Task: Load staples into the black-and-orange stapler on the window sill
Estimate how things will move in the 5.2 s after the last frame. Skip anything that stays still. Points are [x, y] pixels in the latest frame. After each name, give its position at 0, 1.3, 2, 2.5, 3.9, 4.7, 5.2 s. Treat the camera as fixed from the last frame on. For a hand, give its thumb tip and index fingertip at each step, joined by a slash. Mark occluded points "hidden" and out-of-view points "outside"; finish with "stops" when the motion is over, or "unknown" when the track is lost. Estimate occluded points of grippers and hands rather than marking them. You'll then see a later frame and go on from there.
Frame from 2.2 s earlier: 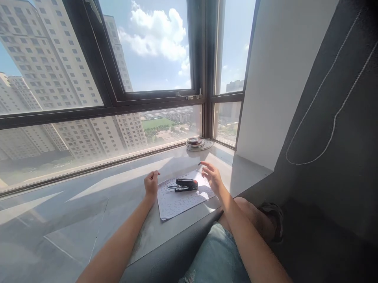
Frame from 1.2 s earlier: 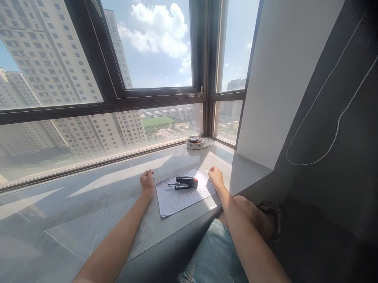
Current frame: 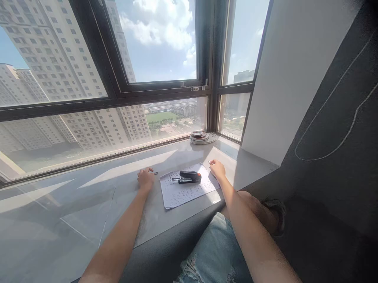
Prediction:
left hand: [152, 174]/[154, 172] [173, 170]/[178, 169] [177, 173]/[180, 171] [175, 170]/[176, 169] [181, 179]/[181, 178] [173, 181]/[174, 178] [172, 180]/[172, 178]
right hand: [213, 168]/[210, 165] [191, 181]/[188, 172] stops

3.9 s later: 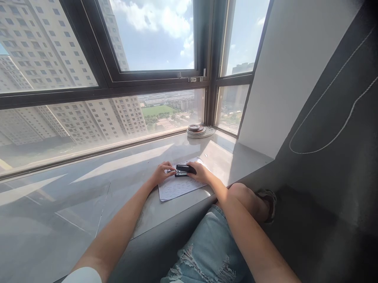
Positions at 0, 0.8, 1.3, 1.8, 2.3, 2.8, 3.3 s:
left hand: [177, 173]/[177, 171] [169, 174]/[170, 171] [168, 173]/[168, 172] [172, 173]/[172, 172] [175, 173]/[175, 172] stops

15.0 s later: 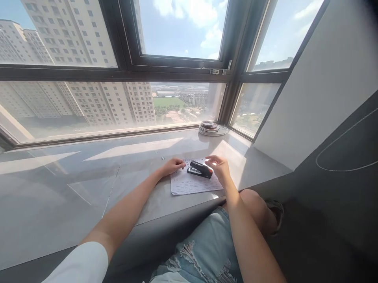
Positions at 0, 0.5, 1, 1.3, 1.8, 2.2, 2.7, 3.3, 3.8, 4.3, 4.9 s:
left hand: [187, 165]/[182, 171] [186, 166]/[185, 162] [187, 173]/[186, 166] [187, 173]/[186, 168] [187, 171]/[186, 169] [187, 171]/[186, 169] [182, 170]/[186, 167] [179, 168]/[185, 163] [185, 163]/[183, 160] stops
right hand: [205, 162]/[205, 160] [198, 172]/[201, 161] [198, 170]/[196, 163] [212, 164]/[209, 163] [210, 166]/[206, 163] [208, 166]/[205, 163] [208, 167]/[206, 161] [209, 168]/[207, 162] [204, 163]/[205, 159] [201, 172]/[200, 164] [202, 171]/[202, 166]

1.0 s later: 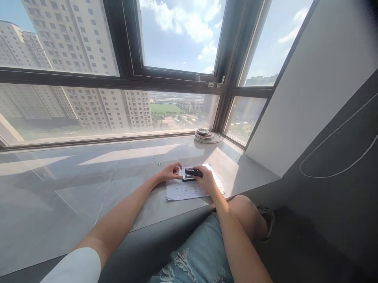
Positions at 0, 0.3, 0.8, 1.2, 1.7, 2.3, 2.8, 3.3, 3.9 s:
left hand: [184, 178]/[182, 171] [184, 178]/[182, 173] [184, 177]/[183, 174] [183, 176]/[183, 174] [179, 176]/[183, 173] [176, 173]/[181, 168] [181, 168]/[179, 166] stops
right hand: [194, 176]/[193, 169] [208, 170]/[205, 169] [205, 172]/[202, 168] [203, 172]/[201, 169] [203, 172]/[202, 167] [205, 174]/[203, 167] [200, 168]/[201, 165] [197, 177]/[196, 170] [197, 177]/[198, 172]

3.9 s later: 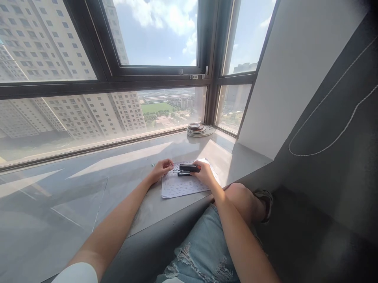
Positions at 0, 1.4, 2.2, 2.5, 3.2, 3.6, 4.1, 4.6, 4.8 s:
black-and-orange stapler: [188, 169] [181, 167] [181, 169] [181, 168] [194, 162] [190, 167] [186, 170] stops
left hand: [174, 167]/[173, 167] [173, 165]/[176, 163] [172, 165]/[175, 162] [172, 165]/[175, 162] [173, 166]/[176, 163] [172, 168]/[175, 166] [173, 172]/[175, 170] [172, 177]/[175, 175] [173, 182]/[177, 179]
right hand: [192, 172]/[192, 167] [187, 171]/[181, 170] [183, 174]/[178, 175] [185, 173]/[179, 174] [197, 165]/[198, 162] [193, 170]/[193, 165] [190, 174]/[190, 169] [188, 168]/[188, 164] [180, 177]/[179, 174]

